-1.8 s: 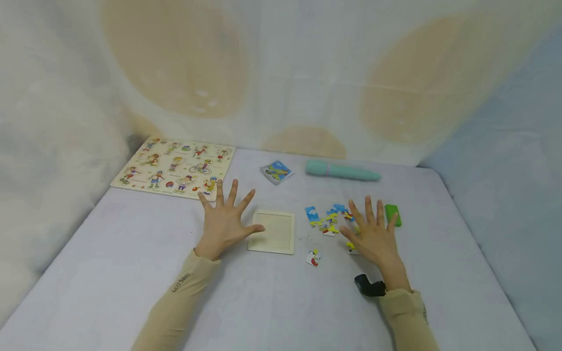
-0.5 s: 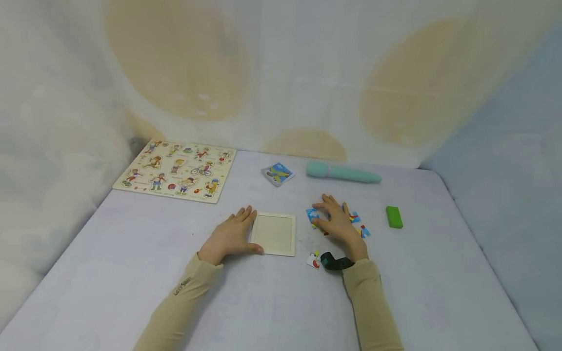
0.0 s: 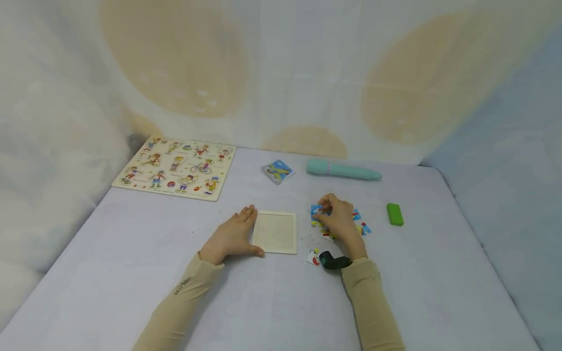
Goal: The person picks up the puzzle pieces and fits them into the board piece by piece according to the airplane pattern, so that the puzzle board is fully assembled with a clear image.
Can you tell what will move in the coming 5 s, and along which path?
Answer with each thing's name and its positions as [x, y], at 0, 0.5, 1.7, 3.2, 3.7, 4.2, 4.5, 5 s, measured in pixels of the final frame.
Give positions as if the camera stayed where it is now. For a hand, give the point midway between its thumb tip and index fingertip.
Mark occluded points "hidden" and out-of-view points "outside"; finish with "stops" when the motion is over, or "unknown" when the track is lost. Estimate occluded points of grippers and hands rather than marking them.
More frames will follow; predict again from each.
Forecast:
blue sky corner puzzle piece: [316, 210] [308, 207] [262, 220] stops
blue puzzle piece with cloud: [338, 210] [338, 210] [338, 210] [338, 210] [336, 209] [335, 203] [323, 201] [292, 208]
right hand: [318, 210] [311, 202] [267, 215] [345, 209] [341, 208] [340, 204] [329, 201] [298, 206]

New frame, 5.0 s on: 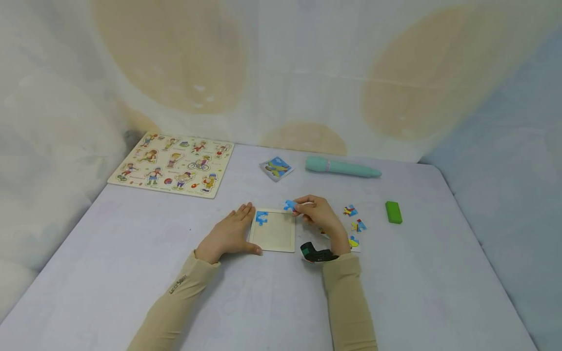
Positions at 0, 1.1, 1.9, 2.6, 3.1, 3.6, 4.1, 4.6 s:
blue puzzle piece with cloud: [290, 206] [271, 217] stops
puzzle piece with red airplane tail: [350, 211] [350, 211] [350, 211] [350, 211] [350, 210] [350, 209] [334, 207] [309, 209]
right hand: [296, 204] [278, 213] [279, 213] [312, 198] [348, 200] [349, 207] [336, 201] [310, 204]

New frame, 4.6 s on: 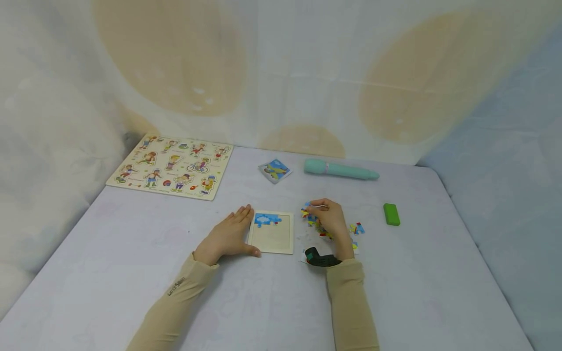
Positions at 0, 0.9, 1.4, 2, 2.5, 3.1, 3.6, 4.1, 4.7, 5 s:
puzzle piece with red airplane tail: [307, 211] [287, 218] [283, 222] stops
blue and yellow edge puzzle piece: [313, 221] [313, 221] [313, 221] [313, 221] [313, 221] [313, 221] [310, 220] [313, 214] [299, 209] [289, 209]
right hand: [309, 206] [290, 214] [285, 217] [285, 215] [300, 203] [319, 211] [313, 221] [316, 214] [303, 207] [294, 207]

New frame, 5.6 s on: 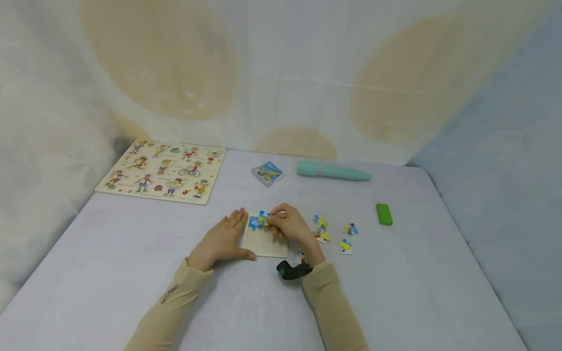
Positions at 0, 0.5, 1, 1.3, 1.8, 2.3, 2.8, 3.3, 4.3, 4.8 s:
blue and yellow edge puzzle piece: [263, 218] [254, 232] stops
puzzle piece with yellow airplane body: [320, 222] [320, 222] [320, 222] [320, 222] [320, 222] [320, 222] [319, 222] [325, 219] [308, 220] [271, 230]
right hand: [269, 217] [260, 228] [258, 229] [258, 231] [288, 214] [326, 211] [323, 217] [323, 220] [310, 214] [276, 223]

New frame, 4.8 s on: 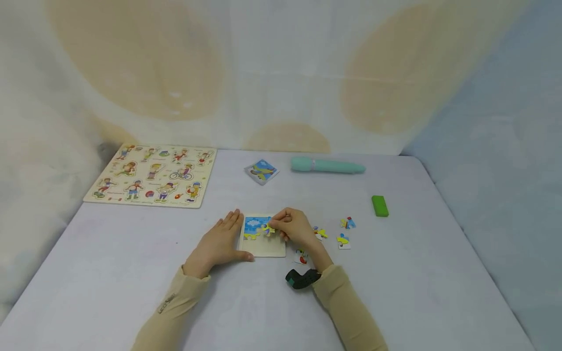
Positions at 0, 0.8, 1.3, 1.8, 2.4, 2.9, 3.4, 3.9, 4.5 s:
right hand: [272, 222] [265, 229] [266, 227] [296, 214] [346, 207] [352, 216] [350, 216] [342, 210] [340, 218]

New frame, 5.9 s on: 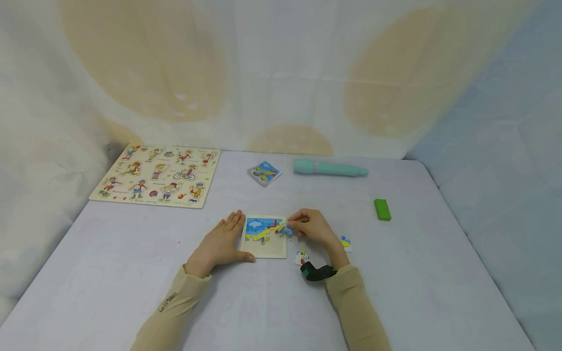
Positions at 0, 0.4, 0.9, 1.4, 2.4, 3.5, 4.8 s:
blue, yellow and red puzzle piece: [285, 229] [277, 235] [275, 236] [274, 237] [275, 237] [275, 237] hidden
white puzzle piece with red spot: [302, 257] [302, 257] [302, 257] [302, 257] [302, 257] [304, 244] [254, 248]
right hand: [289, 223] [281, 228] [278, 229] [276, 228] [310, 245] [307, 244] [257, 242]

